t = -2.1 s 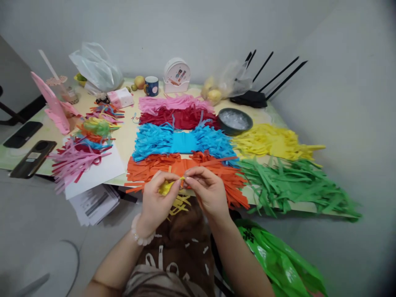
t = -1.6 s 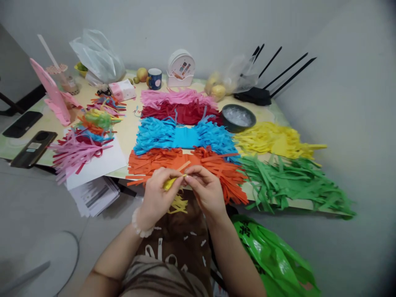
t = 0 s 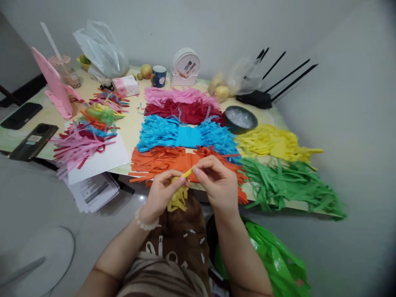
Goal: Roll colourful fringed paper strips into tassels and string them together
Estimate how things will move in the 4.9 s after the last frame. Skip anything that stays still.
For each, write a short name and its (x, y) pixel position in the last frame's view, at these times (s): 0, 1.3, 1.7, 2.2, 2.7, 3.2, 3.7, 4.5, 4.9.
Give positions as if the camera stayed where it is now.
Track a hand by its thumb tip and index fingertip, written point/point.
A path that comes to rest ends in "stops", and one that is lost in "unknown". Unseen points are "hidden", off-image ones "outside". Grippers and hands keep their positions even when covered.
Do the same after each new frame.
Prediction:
yellow paper tassel: (179, 190) hidden hidden hidden hidden hidden hidden hidden (73, 144)
green fringed paper strip: (285, 182) (285, 182) (285, 182) (299, 171) (299, 172) (300, 171) (304, 172) (270, 122) (251, 77)
left hand: (185, 177)/(185, 182) (164, 146)/(163, 139) (312, 194)/(304, 196) (294, 187)/(290, 179) (296, 182)/(292, 181) (295, 179)/(291, 182) (295, 174)/(296, 175) (263, 102)/(266, 101) (238, 68)/(240, 67)
right hand: (192, 168)/(193, 173) (328, 195)/(316, 191) (313, 190)/(303, 184) (311, 184)/(307, 186) (312, 186)/(306, 184) (313, 187)/(308, 185) (335, 190)/(321, 180) (317, 173)/(316, 172) (344, 166)/(340, 169)

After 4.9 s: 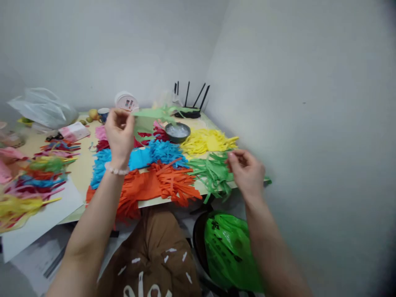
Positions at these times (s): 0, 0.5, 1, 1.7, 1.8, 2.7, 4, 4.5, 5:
green fringed paper strip: (147, 118) (132, 176) (141, 189) (143, 193) (145, 190) (144, 196) (146, 200) (147, 194) (145, 194)
left hand: (131, 117)/(129, 118) (116, 180)/(120, 176) (111, 191)/(120, 184) (126, 201)/(116, 209) (126, 199)/(115, 207) (129, 197)/(117, 206) (128, 207)/(116, 209) (113, 201)/(121, 202) (122, 199)/(112, 206)
right hand: (227, 155)/(229, 157) (141, 174)/(134, 175) (154, 180)/(143, 182) (155, 190)/(147, 189) (161, 205)/(143, 178) (147, 191)/(153, 196) (150, 201)/(163, 198) (167, 197)/(163, 201) (171, 199)/(160, 206)

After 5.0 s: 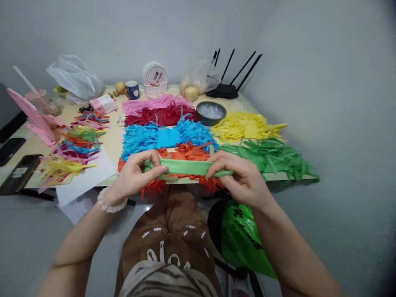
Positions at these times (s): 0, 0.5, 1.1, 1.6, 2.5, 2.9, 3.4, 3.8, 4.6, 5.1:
green fringed paper strip: (186, 167) (187, 168) (185, 164) (185, 163) (184, 168) (190, 183) (183, 178) (177, 168) (184, 159) (177, 172)
left hand: (168, 167)/(156, 174) (169, 167)/(162, 170) (166, 167)/(169, 171) (165, 167)/(170, 163) (165, 170)/(169, 176) (183, 188)/(188, 186) (174, 176)/(184, 179) (172, 166)/(180, 162) (173, 159)/(182, 159) (178, 163)/(177, 166)
right hand: (220, 175)/(210, 180) (204, 167)/(206, 168) (209, 165)/(203, 167) (205, 166)/(199, 158) (206, 168)/(201, 171) (207, 185)/(194, 195) (187, 180)/(182, 187) (178, 168)/(175, 170) (209, 111)/(211, 110) (208, 110)/(209, 111)

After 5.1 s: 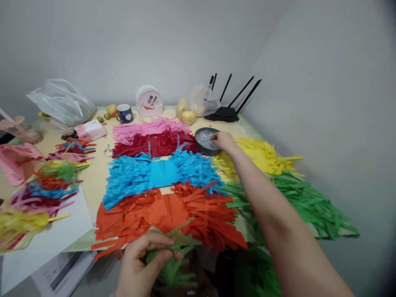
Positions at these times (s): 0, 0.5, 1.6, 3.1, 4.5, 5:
green fringed paper strip: (170, 264) (160, 263) (144, 296) outside hidden hidden
left hand: (172, 246)/(171, 247) (156, 237)/(158, 231) (149, 277)/(152, 277) (137, 294)/(144, 289) unknown
right hand: (208, 139)/(209, 139) (173, 225)/(175, 217) (155, 270)/(156, 268) (139, 275)/(138, 287) outside outside

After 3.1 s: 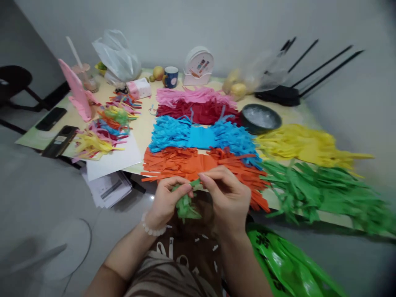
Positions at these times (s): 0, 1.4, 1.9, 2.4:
right hand: (197, 175)/(196, 180) (322, 276)/(325, 276) (327, 282)/(328, 280) (305, 263)/(307, 262)

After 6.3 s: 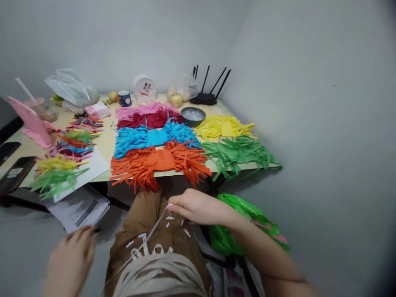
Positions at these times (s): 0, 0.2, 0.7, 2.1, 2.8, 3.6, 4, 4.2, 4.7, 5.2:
thin white ribbon: (158, 224) (181, 197) (170, 187) (154, 184) (155, 182) (156, 184) (149, 188) (147, 189) (137, 204) (122, 201)
left hand: (119, 224)/(120, 217) (172, 209)/(170, 211) (171, 184)/(167, 195) (151, 187)/(149, 196) (153, 184)/(149, 195) (154, 187)/(152, 196) (146, 183)/(146, 192) (147, 188)/(147, 198) (83, 177)/(86, 164) (83, 164)/(86, 156)
right hand: (170, 208)/(181, 217) (193, 186)/(195, 199) (210, 156)/(208, 156) (159, 180)/(158, 184) (160, 179)/(159, 182) (159, 178)/(158, 182) (153, 186)/(154, 191) (149, 188)/(149, 191) (149, 180)/(151, 188) (127, 181)/(129, 188)

